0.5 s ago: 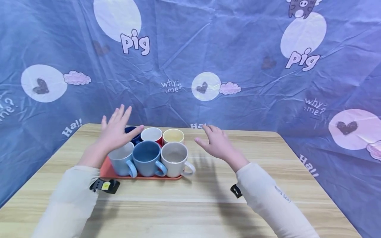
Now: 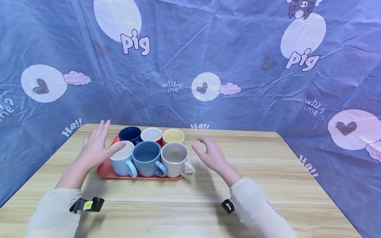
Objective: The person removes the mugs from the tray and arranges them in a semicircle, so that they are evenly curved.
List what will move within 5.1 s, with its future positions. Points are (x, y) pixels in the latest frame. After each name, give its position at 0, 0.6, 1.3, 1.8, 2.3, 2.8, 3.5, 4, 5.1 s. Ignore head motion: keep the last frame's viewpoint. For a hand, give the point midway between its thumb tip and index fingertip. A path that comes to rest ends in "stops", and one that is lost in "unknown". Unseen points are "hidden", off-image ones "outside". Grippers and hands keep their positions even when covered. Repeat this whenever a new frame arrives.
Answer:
grey mug: (175, 159) (175, 159) (175, 159) (174, 159) (175, 159) (174, 159) (174, 159) (175, 159) (184, 152)
left hand: (117, 131) (103, 150) (102, 164) (106, 167) (108, 168) unknown
right hand: (198, 142) (194, 157) (191, 164) (189, 166) (189, 166) (189, 166) (188, 167) (187, 167) (199, 164)

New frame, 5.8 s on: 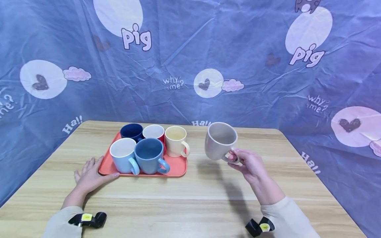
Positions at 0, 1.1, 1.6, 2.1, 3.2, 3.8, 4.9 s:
grey mug: (220, 141) (248, 130) (248, 128) (249, 130) stops
right hand: (237, 152) (258, 135) (256, 131) (257, 132) (255, 133) (258, 136) (261, 121)

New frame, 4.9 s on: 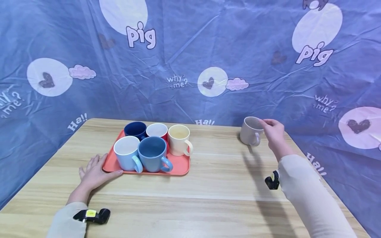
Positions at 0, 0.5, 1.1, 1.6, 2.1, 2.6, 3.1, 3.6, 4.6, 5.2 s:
teal blue mug: (153, 154) (153, 154) (153, 154) (153, 154) (153, 154) (153, 154) (152, 154) (152, 154) (153, 154) (163, 145)
right hand: (266, 121) (239, 117) (216, 125) (196, 136) (181, 148) (167, 158) (164, 161) (163, 161) (165, 161) (176, 153)

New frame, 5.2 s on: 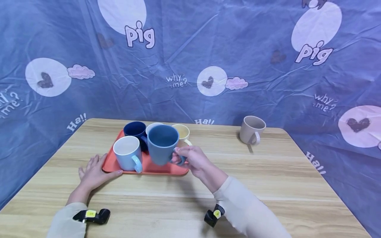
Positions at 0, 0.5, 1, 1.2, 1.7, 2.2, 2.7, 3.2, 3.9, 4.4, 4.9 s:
teal blue mug: (163, 145) (181, 130) (210, 119) (216, 118) (227, 116) (232, 121) (234, 125) (232, 129) stops
right hand: (176, 153) (196, 139) (224, 127) (229, 125) (240, 121) (244, 125) (245, 129) (243, 132) stops

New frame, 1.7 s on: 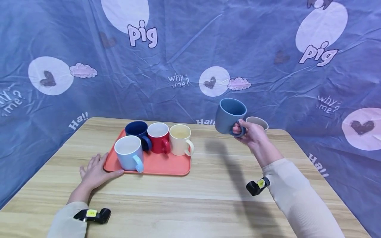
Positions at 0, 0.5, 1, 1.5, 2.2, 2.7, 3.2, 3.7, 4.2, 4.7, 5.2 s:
teal blue mug: (230, 116) (235, 122) (237, 126) (234, 130) stops
right hand: (243, 122) (246, 126) (248, 130) (245, 133) (243, 135) (244, 135) (245, 135) (245, 136) (247, 137) (248, 128) (222, 120)

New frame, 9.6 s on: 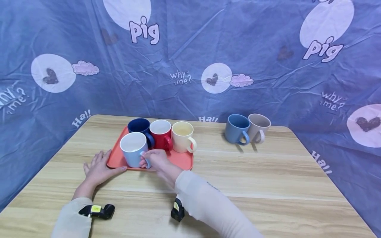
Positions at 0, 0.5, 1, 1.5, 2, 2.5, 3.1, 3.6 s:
light blue mug with white inside: (134, 149) (139, 147) (155, 134) (179, 122) (206, 112) (237, 107) (274, 107) (294, 113)
right hand: (142, 157) (150, 153) (168, 143) (192, 130) (220, 119) (251, 112) (287, 112) (304, 118)

